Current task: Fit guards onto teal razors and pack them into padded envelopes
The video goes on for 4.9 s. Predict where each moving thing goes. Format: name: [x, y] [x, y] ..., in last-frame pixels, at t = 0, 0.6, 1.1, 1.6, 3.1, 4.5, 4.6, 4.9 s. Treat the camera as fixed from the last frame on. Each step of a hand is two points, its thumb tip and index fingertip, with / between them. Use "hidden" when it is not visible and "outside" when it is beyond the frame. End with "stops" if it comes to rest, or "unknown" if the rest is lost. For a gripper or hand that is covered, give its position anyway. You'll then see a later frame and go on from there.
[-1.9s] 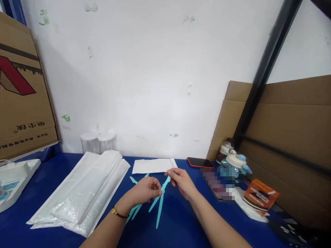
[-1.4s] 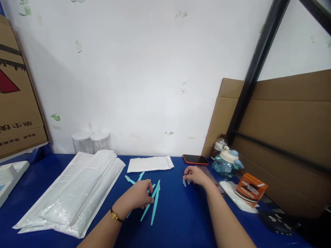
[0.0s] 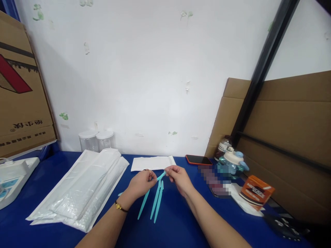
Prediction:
teal razor: [152, 183] [147, 197] [156, 203] [156, 203] hidden hidden hidden hidden
teal razor: [143, 204] [143, 204] [153, 205] [154, 200] hidden hidden hidden hidden
teal razor: hidden hidden hidden [126, 193] [171, 197] [171, 200] stops
teal razor: hidden hidden hidden hidden hidden [158, 193] [155, 194] [149, 201]
clear razor guard: [164, 173] [191, 180] hidden hidden [190, 181] stops
clear razor guard: hidden hidden hidden hidden hidden [168, 176] [175, 167] [192, 179]
left hand: [156, 179]/[154, 181] [152, 189]/[150, 189] [153, 190]/[154, 185] [129, 188]/[131, 188] [167, 204]/[168, 196] [163, 187]/[161, 188] [160, 190]/[158, 190] [153, 197]/[152, 191]
right hand: [168, 167]/[167, 170] [189, 175]/[188, 176] [173, 179]/[170, 181] [174, 177]/[172, 180] [193, 166]/[194, 168] [167, 170]/[167, 175] [177, 164]/[175, 168] [190, 176]/[195, 179]

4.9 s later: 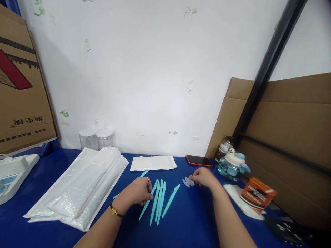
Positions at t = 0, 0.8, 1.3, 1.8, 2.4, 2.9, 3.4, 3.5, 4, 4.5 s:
teal razor: hidden [130, 186] [140, 187] [152, 194] [145, 193] [143, 201] stops
teal razor: hidden hidden hidden hidden [138, 184] [136, 183] [152, 184] [154, 186] [142, 191] [139, 197]
clear razor guard: hidden hidden hidden [166, 177] [194, 181] [193, 184] stops
clear razor guard: hidden hidden hidden hidden hidden hidden [163, 168] [165, 169] [192, 163] [198, 183]
left hand: [152, 197]/[151, 191] [134, 186]/[133, 185] [152, 172]/[149, 176] [164, 178]/[161, 181] [147, 192]/[145, 191] [138, 185]/[139, 182] [157, 173]/[156, 177] [160, 176]/[159, 180] [150, 183]/[148, 188] [139, 180]/[137, 178]
right hand: [190, 176]/[195, 180] [181, 171]/[182, 175] [169, 174]/[167, 169] [168, 173]/[166, 173] [192, 178]/[196, 180] [190, 168]/[191, 171] [169, 170]/[167, 170] [167, 170]/[166, 174] [190, 161]/[192, 167] [193, 171]/[196, 176]

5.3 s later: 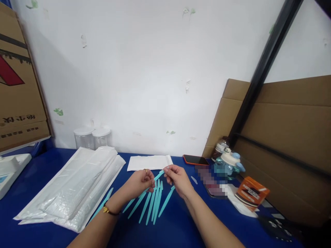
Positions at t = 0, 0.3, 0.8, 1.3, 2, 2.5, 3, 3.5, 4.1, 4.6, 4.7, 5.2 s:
teal razor: [158, 204] [158, 204] [158, 204] [158, 204] [158, 204] [154, 207] [145, 202] hidden hidden hidden hidden hidden
teal razor: [155, 202] [155, 202] [155, 202] [155, 202] [155, 202] [152, 205] [143, 201] hidden hidden hidden hidden hidden
teal razor: hidden hidden hidden hidden hidden [150, 204] [141, 201] hidden hidden hidden hidden hidden
teal razor: hidden hidden hidden hidden hidden [148, 203] [140, 201] hidden hidden hidden hidden hidden
teal razor: [167, 201] [167, 201] [167, 201] [167, 201] [167, 201] [158, 203] [147, 198] [149, 204] [151, 198] [153, 190] [153, 190] [156, 190]
teal razor: [145, 205] [145, 205] [145, 205] [145, 205] [145, 205] [145, 205] [139, 202] hidden hidden hidden hidden hidden
teal razor: [149, 185] [134, 186] [135, 191] [135, 191] [135, 191] [137, 196] [136, 197] hidden hidden hidden hidden hidden
teal razor: [101, 206] [99, 207] [96, 209] [150, 194] [130, 195] [136, 199] [134, 199] hidden hidden hidden hidden hidden
clear razor guard: [162, 172] [196, 176] [195, 181] stops
clear razor guard: hidden hidden hidden [162, 172] [195, 180] [193, 182] [193, 181] [194, 179] [176, 168] [167, 168] [167, 168] [172, 168]
left hand: [155, 182]/[153, 182] [134, 184]/[135, 185] [108, 200]/[103, 198] [154, 182]/[152, 184] [136, 182]/[133, 183] [137, 193]/[139, 188] [142, 188]/[140, 187] [155, 188]/[152, 185] [153, 188]/[149, 185] [153, 187]/[154, 188] [153, 187]/[155, 188] [160, 182]/[162, 182]
right hand: [166, 167]/[165, 169] [192, 170]/[196, 178] [188, 170]/[192, 177] [168, 172]/[164, 173] [193, 179]/[197, 184] [164, 207]/[155, 190] [170, 177]/[164, 168] [195, 180]/[195, 181] [175, 174]/[176, 170] [171, 170]/[169, 167] [171, 167]/[169, 165] [173, 164]/[173, 167]

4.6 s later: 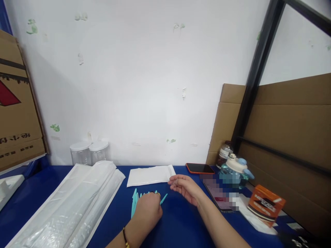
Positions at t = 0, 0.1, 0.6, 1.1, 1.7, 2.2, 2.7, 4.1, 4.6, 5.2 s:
teal razor: hidden hidden hidden hidden [150, 217] [155, 206] [155, 199] hidden [175, 222] [175, 222]
teal razor: [156, 209] [156, 209] [159, 209] [159, 210] [178, 217] [178, 220] stops
clear razor guard: hidden hidden hidden hidden hidden [193, 188] [188, 179] hidden [169, 198] [169, 198]
clear razor guard: [170, 182] [170, 182] [175, 181] [173, 183] [173, 195] stops
left hand: [156, 205]/[157, 205] [156, 204]/[158, 205] [163, 199]/[165, 198] [164, 200]/[166, 199] [155, 203]/[148, 203] [152, 205]/[154, 207] [161, 190]/[162, 196] unknown
right hand: [174, 184]/[172, 180] [174, 180]/[172, 177] [176, 177]/[176, 180] [175, 179]/[175, 180] [169, 191]/[171, 190] [196, 187]/[196, 188] [189, 181]/[189, 182] [170, 191]/[169, 187] [192, 180]/[190, 180] [191, 194]/[191, 194]

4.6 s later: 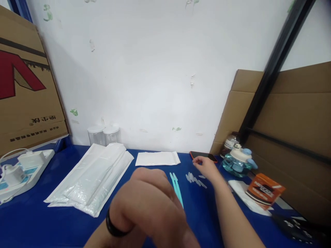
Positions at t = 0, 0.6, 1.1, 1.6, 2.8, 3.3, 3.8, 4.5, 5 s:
teal razor: hidden hidden [148, 180] [161, 179] [166, 197] stops
teal razor: hidden hidden hidden hidden [148, 180] [156, 189] [156, 189] [163, 192] [162, 196]
clear razor guard: hidden [190, 176] [179, 163] [175, 163] [162, 179] stops
clear razor guard: [188, 178] [188, 178] [188, 178] hidden [185, 176] [173, 167] [173, 168] [173, 174] [166, 179]
right hand: [193, 163]/[192, 163] [191, 175]/[192, 175] [179, 164]/[180, 162] [179, 159]/[179, 161] [186, 178]/[187, 178] [175, 163]/[175, 166] [175, 165]/[175, 168] [172, 171]/[172, 174] [192, 169]/[193, 170]

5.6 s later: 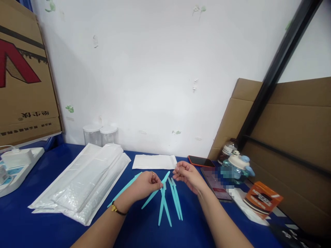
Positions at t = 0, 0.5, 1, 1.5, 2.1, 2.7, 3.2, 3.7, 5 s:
teal razor: [156, 192] [156, 191] [156, 190] [175, 203] [172, 204] stops
teal razor: hidden hidden hidden [134, 188] [140, 181] [151, 184] [152, 187] [154, 185] [152, 185]
clear razor guard: [174, 172] [170, 170] [168, 173] [172, 183] [166, 184] [166, 184] [166, 184] hidden hidden
clear razor guard: [201, 190] [201, 190] [201, 190] [198, 184] [196, 179] [182, 179] [190, 211] [173, 184] [166, 181]
left hand: [163, 185]/[159, 187] [163, 185]/[159, 187] [162, 184]/[158, 187] [142, 177]/[139, 176] [145, 177]/[142, 180] [157, 177]/[154, 180] [159, 181]/[156, 183] [162, 182]/[160, 184] [161, 182]/[160, 184]
right hand: [177, 167]/[177, 168] [173, 166]/[173, 168] [168, 170]/[170, 171] [168, 175]/[169, 177] [197, 177]/[199, 178] [187, 170]/[184, 168] [194, 212]/[190, 201] [178, 186]/[177, 187] [170, 180]/[169, 183]

